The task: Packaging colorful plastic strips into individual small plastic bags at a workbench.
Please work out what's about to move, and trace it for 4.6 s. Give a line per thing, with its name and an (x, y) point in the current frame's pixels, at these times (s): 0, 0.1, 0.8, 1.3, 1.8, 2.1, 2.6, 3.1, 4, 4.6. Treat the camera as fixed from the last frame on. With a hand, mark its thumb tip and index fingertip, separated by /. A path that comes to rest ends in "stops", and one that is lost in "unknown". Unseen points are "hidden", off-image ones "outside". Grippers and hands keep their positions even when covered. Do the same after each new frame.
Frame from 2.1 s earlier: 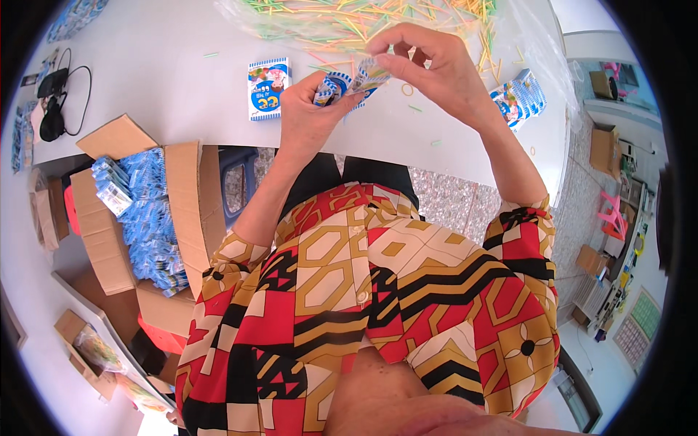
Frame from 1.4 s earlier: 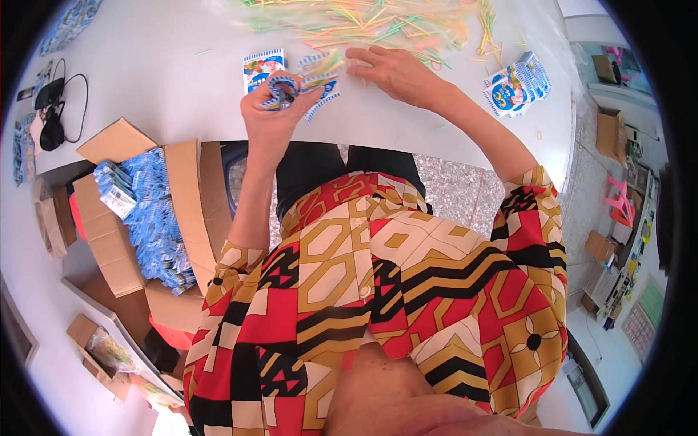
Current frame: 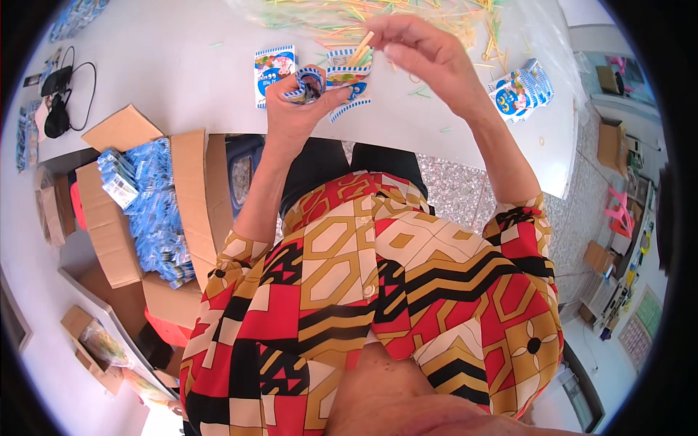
stack of empty blue-and-white bags: (306, 86) (313, 84) (344, 94) (360, 92) (356, 92) (323, 81) (338, 82) (329, 78) (330, 85) (334, 88)
small blue-and-white printed bag: (349, 83) (356, 82) (499, 92) (513, 98) stops
left hand: (346, 92)/(336, 91) (351, 92)/(343, 88) (362, 83)/(372, 80) (378, 88)/(381, 86) (373, 86)/(375, 78) (370, 89)/(367, 75) (372, 96)/(366, 83) (364, 92)/(350, 84) (366, 95)/(357, 81) (368, 99)/(360, 87)
right hand: (385, 47)/(375, 41) (383, 65)/(373, 52) (510, 97)/(511, 90) (460, 73)/(463, 58) (376, 79)/(376, 73) (379, 76)/(374, 73) (383, 78)/(382, 73) (394, 83)/(395, 62) (453, 7)/(450, 3) outside

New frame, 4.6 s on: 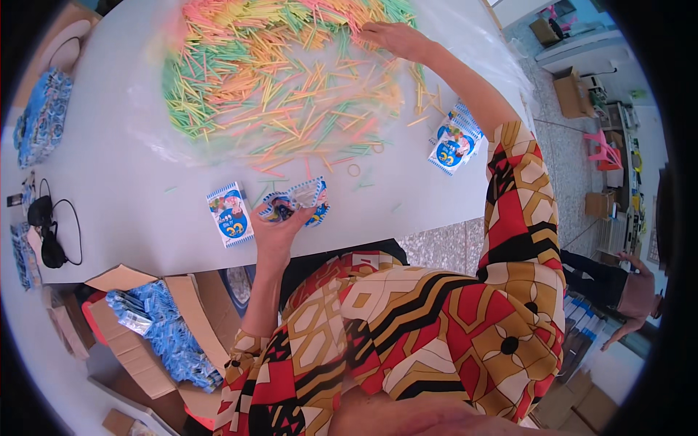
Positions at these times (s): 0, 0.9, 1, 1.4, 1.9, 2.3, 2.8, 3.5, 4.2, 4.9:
small blue-and-white printed bag: (311, 201) (316, 207) (312, 209) (308, 206) (300, 195) (296, 195) (296, 194) (304, 199) (297, 195) (289, 203)
bunch of colorful plastic strips: hidden (379, 28) (376, 16) (364, 43) (342, 104) (315, 177) (295, 180) (305, 186) (299, 180) hidden
few pink plastic strips: hidden hidden hidden hidden hidden hidden hidden hidden (314, 83) (296, 176)
right hand: (385, 40)/(359, 33) (382, 30)/(373, 25) (376, 22)/(377, 20) (357, 51)/(362, 50) (326, 109)/(326, 109) (308, 186)/(295, 179) (302, 170)/(283, 166) (311, 90)/(308, 84) (305, 91)/(310, 90) (295, 184)/(281, 180)

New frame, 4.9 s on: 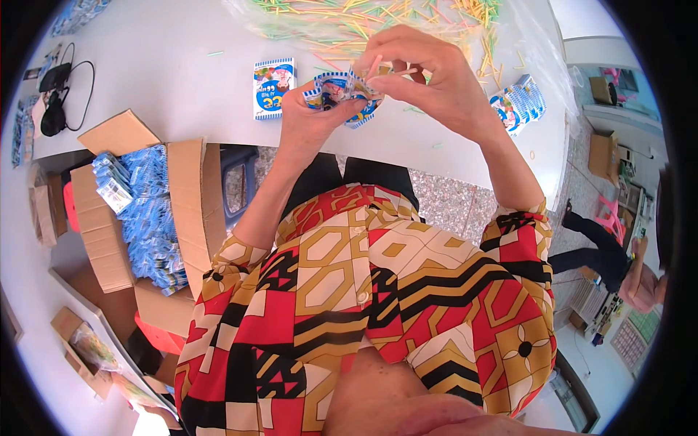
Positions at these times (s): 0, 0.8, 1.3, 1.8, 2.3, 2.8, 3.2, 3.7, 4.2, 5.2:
stack of empty blue-and-white bags: (329, 93) (329, 87) (331, 91) (352, 98) (352, 102) (334, 104) (325, 95) (318, 97) (320, 92) (326, 98)
small blue-and-white printed bag: (365, 95) (378, 96) (419, 90) (489, 109) (494, 114) stops
small blue-and-white printed bag: hidden hidden hidden hidden hidden (353, 92) (356, 95) (350, 112) (351, 104) (359, 111)
left hand: (362, 103)/(357, 92) (364, 95)/(354, 85) (353, 86)/(354, 89) (366, 88)/(372, 91) (373, 102)/(366, 93) (358, 107)/(356, 86) (357, 108)/(351, 87) (351, 113)/(341, 91) (352, 110)/(345, 87) (361, 117)/(353, 91)
right hand: (381, 80)/(369, 68) (428, 85)/(421, 76) (447, 84)/(444, 81) (512, 108)/(520, 103) (372, 94)/(375, 91) (373, 81)/(366, 71) (375, 84)/(365, 64) (370, 113)/(371, 105) (443, 22)/(442, 14) (506, 15)/(500, 8)

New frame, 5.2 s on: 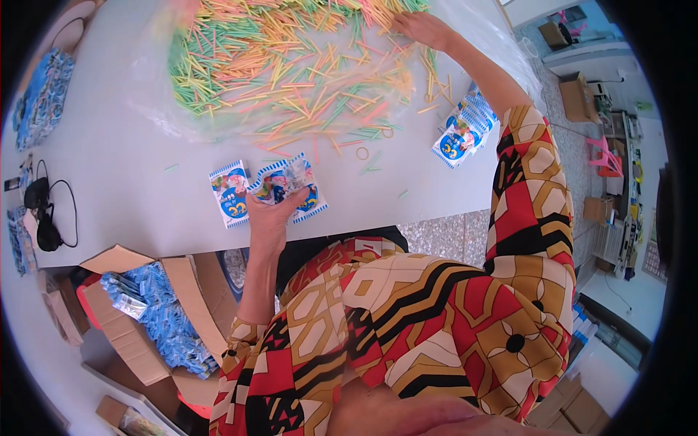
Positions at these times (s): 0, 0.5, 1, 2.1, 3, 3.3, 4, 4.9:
stack of empty blue-and-white bags: (272, 185) (274, 185) (271, 185) (264, 176) (268, 179) (270, 176) (245, 184) (245, 189)
small blue-and-white printed bag: (302, 185) (305, 183) (300, 185) (274, 173) (274, 178) (270, 178) (267, 181) (269, 187)
bunch of yellow-orange plastic strips: hidden hidden (393, 19) (315, 86) (294, 146) (287, 155) (276, 143) (278, 143)
left hand: (305, 191)/(291, 171) (304, 189)/(290, 170) (303, 192)/(292, 172) (293, 179)/(286, 169) (295, 177)/(289, 165) (295, 175)/(289, 164) (277, 183)/(266, 169) (278, 185)/(266, 170)
right hand: (405, 27)/(398, 24) (403, 29)/(393, 25) (402, 22)/(396, 19) (310, 96)/(309, 89) (294, 155)/(285, 147) (284, 144)/(267, 136) (331, 131)/(321, 123) (312, 141)/(303, 140)

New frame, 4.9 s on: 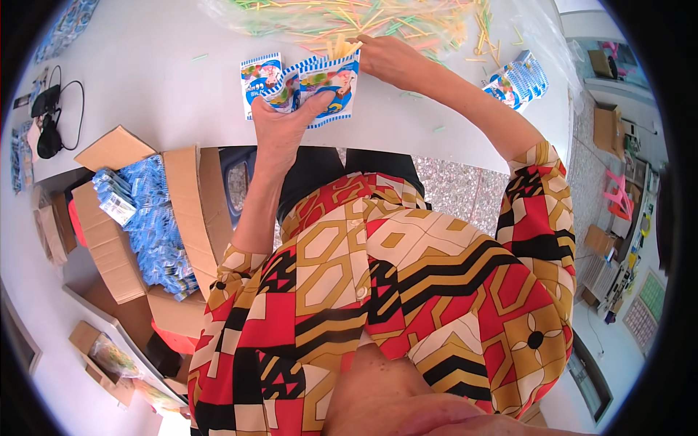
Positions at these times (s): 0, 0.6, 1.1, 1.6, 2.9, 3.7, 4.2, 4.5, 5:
stack of empty blue-and-white bags: (286, 89) (294, 89) (304, 94) (294, 91) (333, 93) (348, 100) (329, 94) (328, 96) (322, 100)
small blue-and-white printed bag: (330, 89) (331, 84) (345, 88) (334, 81) (480, 93) (493, 93) stops
bunch of yellow-orange plastic strips: (341, 49) (351, 50) (356, 65) (353, 44) hidden hidden hidden hidden hidden
few pink plastic strips: hidden (389, 10) (365, 50) (367, 42) hidden hidden hidden hidden hidden
left hand: (329, 95)/(316, 75) (333, 92)/(325, 77) (342, 97)/(341, 81) (340, 93)/(333, 74) (347, 84)/(351, 78) (369, 103)/(366, 91) (358, 102)/(355, 93) (358, 103)/(353, 96) (353, 111)/(347, 104)
right hand: (366, 62)/(357, 58) (383, 22)/(376, 13) (371, 56)/(366, 48) (381, 34)/(371, 32) (496, 96)/(496, 92) (366, 90)/(368, 86) (376, 81)/(374, 74) (378, 82)/(375, 67) (380, 103)/(378, 91)

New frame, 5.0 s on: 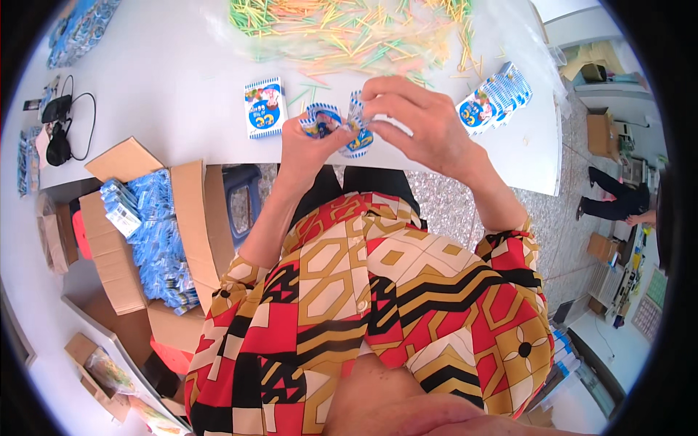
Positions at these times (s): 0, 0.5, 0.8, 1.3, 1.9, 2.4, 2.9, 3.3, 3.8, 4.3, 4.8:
stack of empty blue-and-white bags: (322, 122) (312, 120) (307, 119) (308, 116) (310, 115) (303, 116) (292, 111) (303, 114) (302, 112) (310, 116) (320, 116)
small blue-and-white printed bag: (359, 124) (349, 116) (346, 114) (346, 110) (350, 109) (343, 108) (335, 103) (345, 108) (341, 116) (349, 117) (356, 112)
bunch of yellow-orange plastic strips: hidden hidden hidden hidden outside outside (364, 2) (360, 52) (373, 95) (378, 89) (354, 91)
left hand: (350, 132)/(344, 126) (343, 125)/(333, 123) (340, 125)/(329, 121) (340, 122)/(332, 119) (343, 121)/(334, 117) (338, 120)/(329, 116) (328, 115)/(314, 113) (334, 119)/(327, 118) (335, 118)/(326, 116) (341, 123)/(336, 119) (348, 122)/(343, 114)
right hand: (374, 124)/(372, 113) (372, 50)/(370, 44) (371, 5)/outside outside outside outside (367, 2)/(370, 4) (358, 58)/(347, 45) (371, 102)/(362, 91) (369, 104)/(363, 94) (366, 74)/(347, 55)

